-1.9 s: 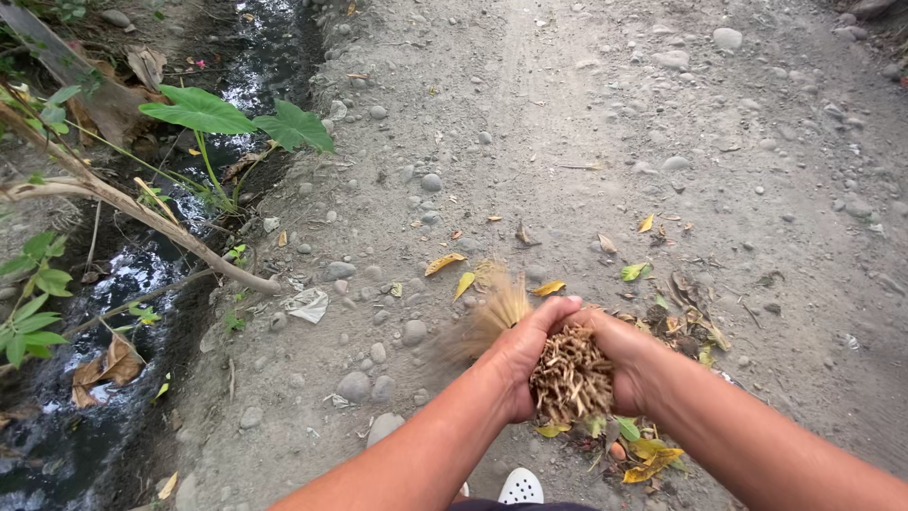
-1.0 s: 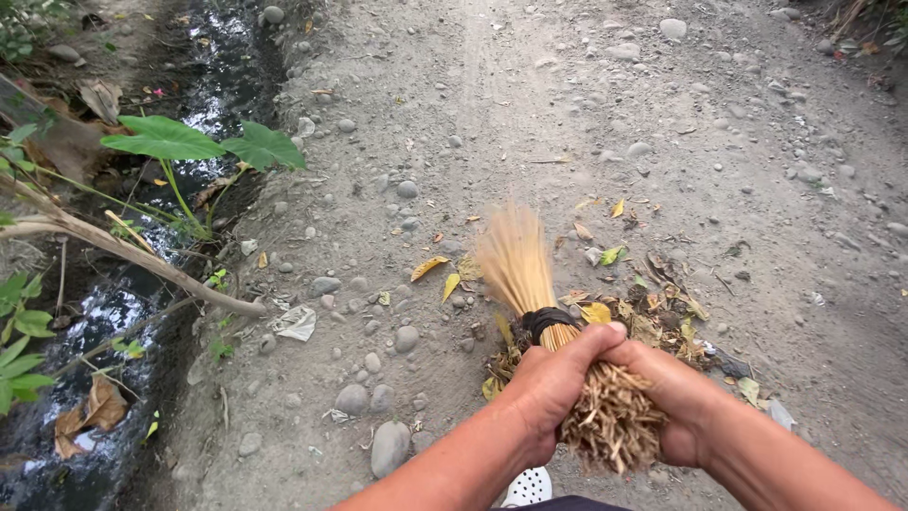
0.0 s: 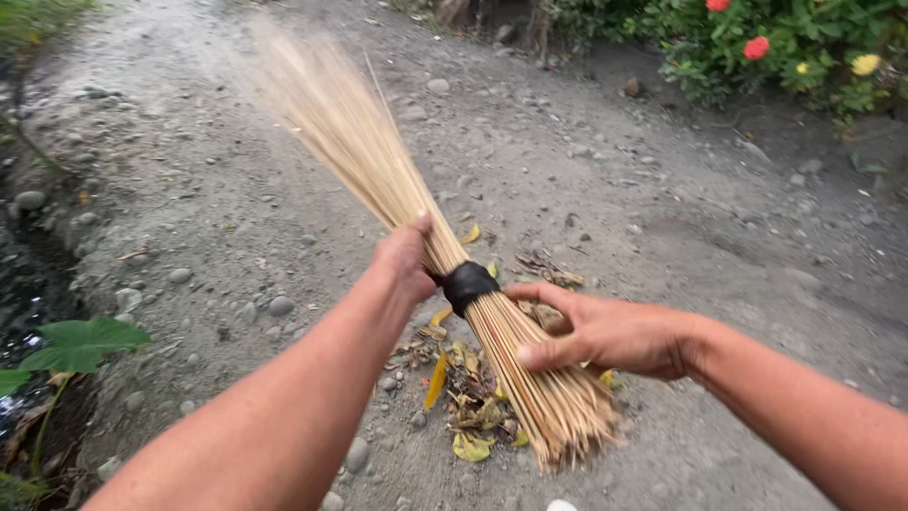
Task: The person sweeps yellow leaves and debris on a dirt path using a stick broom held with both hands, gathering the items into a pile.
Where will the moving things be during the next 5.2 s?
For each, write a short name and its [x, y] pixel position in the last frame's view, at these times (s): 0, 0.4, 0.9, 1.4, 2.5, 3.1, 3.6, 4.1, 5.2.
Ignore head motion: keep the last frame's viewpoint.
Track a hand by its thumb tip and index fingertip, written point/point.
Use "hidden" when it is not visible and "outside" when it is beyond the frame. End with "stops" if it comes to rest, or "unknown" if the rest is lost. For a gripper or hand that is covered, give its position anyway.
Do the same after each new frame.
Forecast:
stick broom with black binding: [447, 263] [560, 238] [526, 225] [501, 235] [511, 233] [546, 240] [485, 223] [539, 229] [527, 255]
left hand: [425, 210]/[434, 221] [551, 211]/[531, 206] [452, 127]/[490, 182] [461, 199]/[464, 214] [463, 158]/[475, 187] [513, 202]/[494, 213] [427, 168]/[472, 201] [503, 198]/[510, 224] [491, 207]/[491, 239]
right hand: [523, 356]/[510, 303] [473, 136]/[491, 167] [460, 159]/[479, 211] [480, 197]/[498, 207] [468, 176]/[491, 208] [566, 205]/[582, 233] [466, 187]/[486, 221] [527, 185]/[543, 213] [503, 194]/[535, 230]

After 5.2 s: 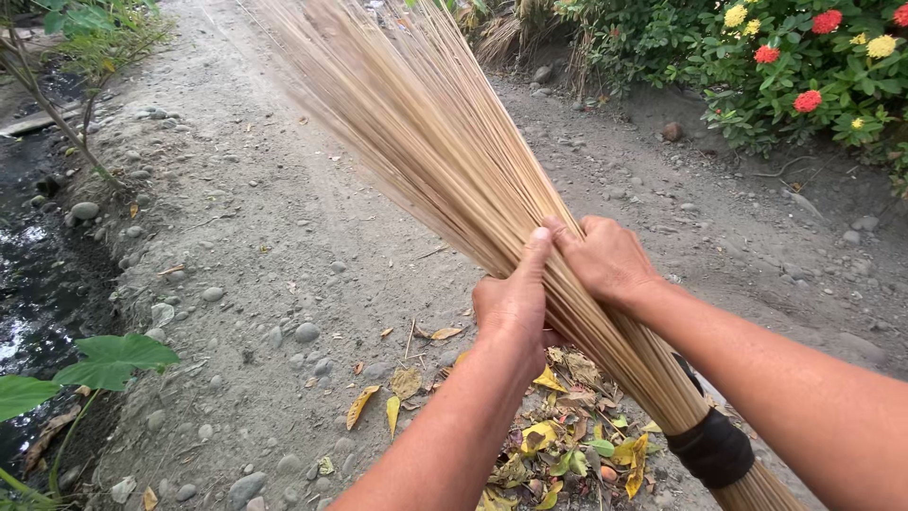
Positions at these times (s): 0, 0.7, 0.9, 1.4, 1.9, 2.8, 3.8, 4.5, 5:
stick broom with black binding: [575, 284] [580, 325] [535, 327] [608, 365] [567, 389] [527, 399] [492, 361] [588, 371] [633, 346]
pile of yellow leaves and debris: [560, 433] [560, 433] [560, 433] [560, 433] [560, 433] [481, 326] [517, 312] [517, 312] [496, 297]
left hand: [543, 235]/[537, 266] [513, 243]/[506, 261] [483, 240]/[471, 257] [600, 351]/[626, 403] [594, 325]/[594, 389] [551, 366]/[552, 390] [531, 334]/[519, 356] [609, 353]/[615, 367] [641, 334]/[661, 357]
right hand: [550, 221]/[579, 258] [566, 239]/[536, 286] [560, 347]/[556, 401] [589, 364]/[570, 381] [579, 356]/[567, 363] [531, 387]/[518, 390] [501, 329]/[482, 334] [581, 329]/[567, 332] [651, 343]/[630, 345]

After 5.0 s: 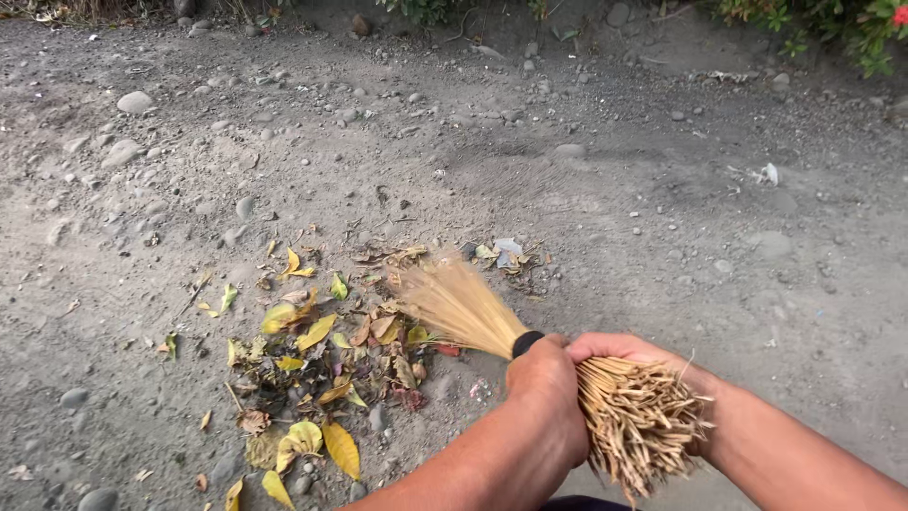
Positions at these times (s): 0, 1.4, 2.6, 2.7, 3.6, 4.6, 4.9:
stick broom with black binding: [553, 362] [489, 292] [473, 270] [444, 245] [545, 201] [556, 185] [517, 161]
pile of yellow leaves and debris: [333, 355] [315, 356] [326, 312] stops
whitish plastic wrapper: [506, 251] [506, 251] [506, 251] [506, 251] [506, 251] [506, 251] [470, 231]
left hand: [544, 340]/[572, 349] [495, 279]/[512, 298] [448, 240]/[471, 251] [444, 229]/[465, 242] [548, 194]/[561, 209] [539, 165]/[560, 174] [518, 139]/[531, 159]
right hand: [573, 353]/[563, 372] [516, 280]/[505, 296] [458, 243]/[454, 255] [458, 239]/[454, 247] [565, 192]/[559, 199] [538, 166]/[534, 176] [525, 144]/[519, 156]

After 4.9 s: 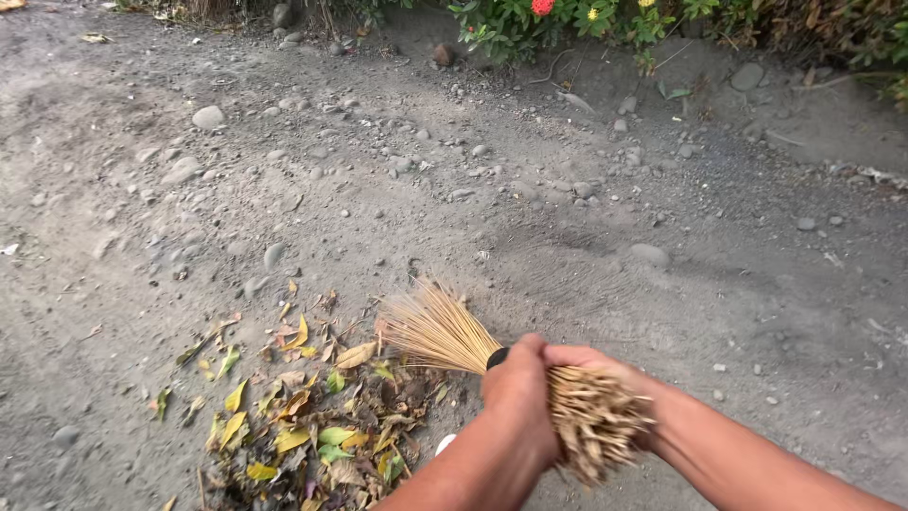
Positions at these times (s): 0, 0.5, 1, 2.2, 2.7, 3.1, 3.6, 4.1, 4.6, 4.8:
stick broom with black binding: [518, 372] [478, 325] [534, 278] [509, 461] [450, 400] [430, 333] [446, 412] outside outside outside
pile of yellow leaves and debris: [312, 419] [312, 419] [312, 419] [312, 419] [312, 419] outside outside outside outside outside
whitish plastic wrapper: [453, 343] [374, 302] [360, 374] stops
left hand: [528, 336]/[546, 359] [461, 288]/[480, 306] [515, 245]/[537, 253] [475, 461]/[493, 453] [405, 376]/[434, 361] [408, 315]/[438, 309] [408, 395]/[422, 382] [437, 502]/[452, 475] outside outside
right hand: [536, 351]/[519, 376] [457, 300]/[448, 317] [517, 257]/[510, 275] [487, 457]/[498, 478] [427, 407]/[444, 424] [408, 350]/[438, 374] [415, 439]/[447, 458] outside outside outside

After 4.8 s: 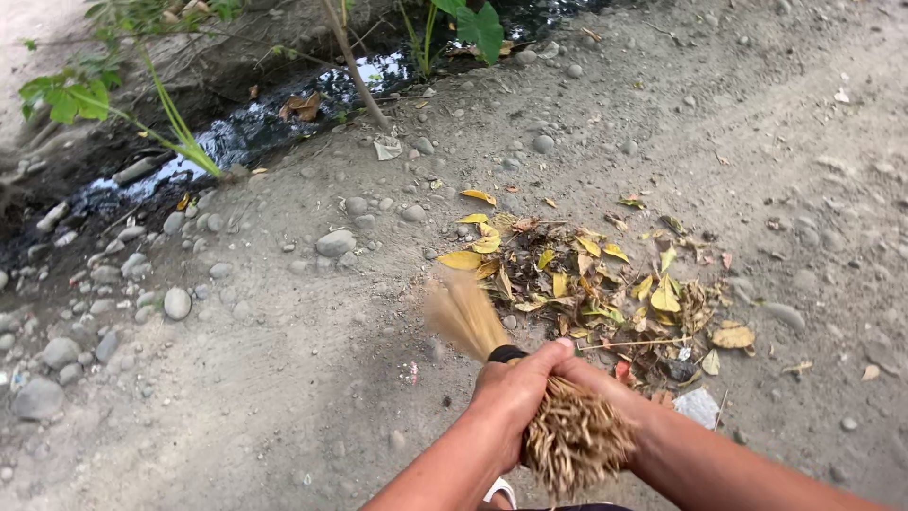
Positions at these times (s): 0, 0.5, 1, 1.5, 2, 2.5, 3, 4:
stick broom with black binding: [532, 383] [534, 320] [524, 314] [523, 250] [522, 204] [472, 221] [444, 184] [458, 183]
pile of yellow leaves and debris: [589, 291] [583, 271] [599, 235] [599, 235] [616, 245] [614, 263] stops
left hand: [563, 344]/[563, 372] [549, 303]/[550, 339] [552, 272]/[556, 303] [556, 224]/[549, 259] [530, 171]/[532, 214] [493, 182]/[504, 204] [457, 141]/[473, 179] [491, 146]/[495, 172]
right hand: [536, 352]/[515, 371] [525, 316]/[495, 343] [516, 280]/[492, 299] [533, 242]/[511, 262] [502, 202]/[480, 221] [475, 190]/[453, 209] [452, 178]/[429, 191] [471, 164]/[454, 178]

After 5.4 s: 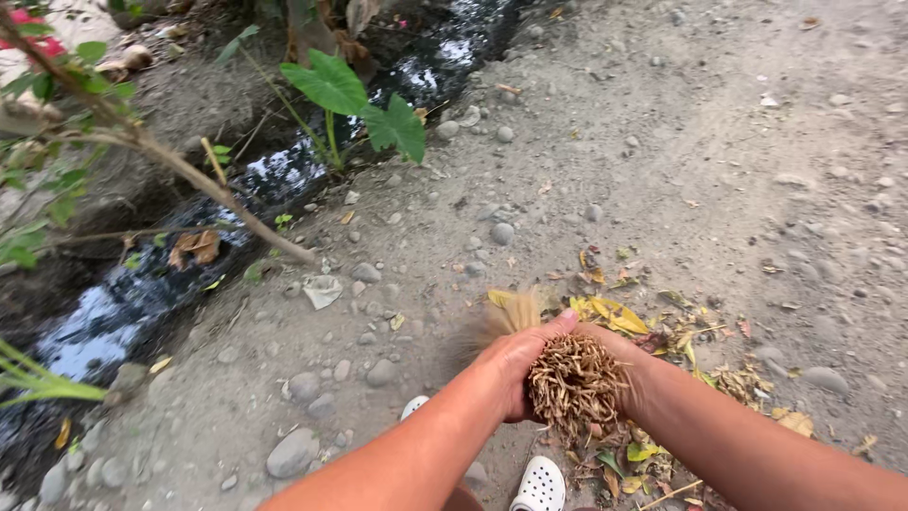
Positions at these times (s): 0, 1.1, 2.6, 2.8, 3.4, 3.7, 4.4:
stick broom with black binding: [556, 362] [392, 249] [405, 133] [408, 127] [385, 91] [340, 93] [360, 99]
left hand: [576, 309]/[588, 343] [407, 212]/[420, 247] [388, 110]/[415, 149] [369, 100]/[379, 148] [331, 70]/[339, 114] [312, 64]/[357, 93] [310, 86]/[327, 121]
right hand: [550, 328]/[529, 348] [400, 232]/[372, 254] [401, 102]/[391, 122] [402, 110]/[395, 125] [387, 72]/[376, 79] [341, 71]/[326, 81] [364, 79]/[354, 91]

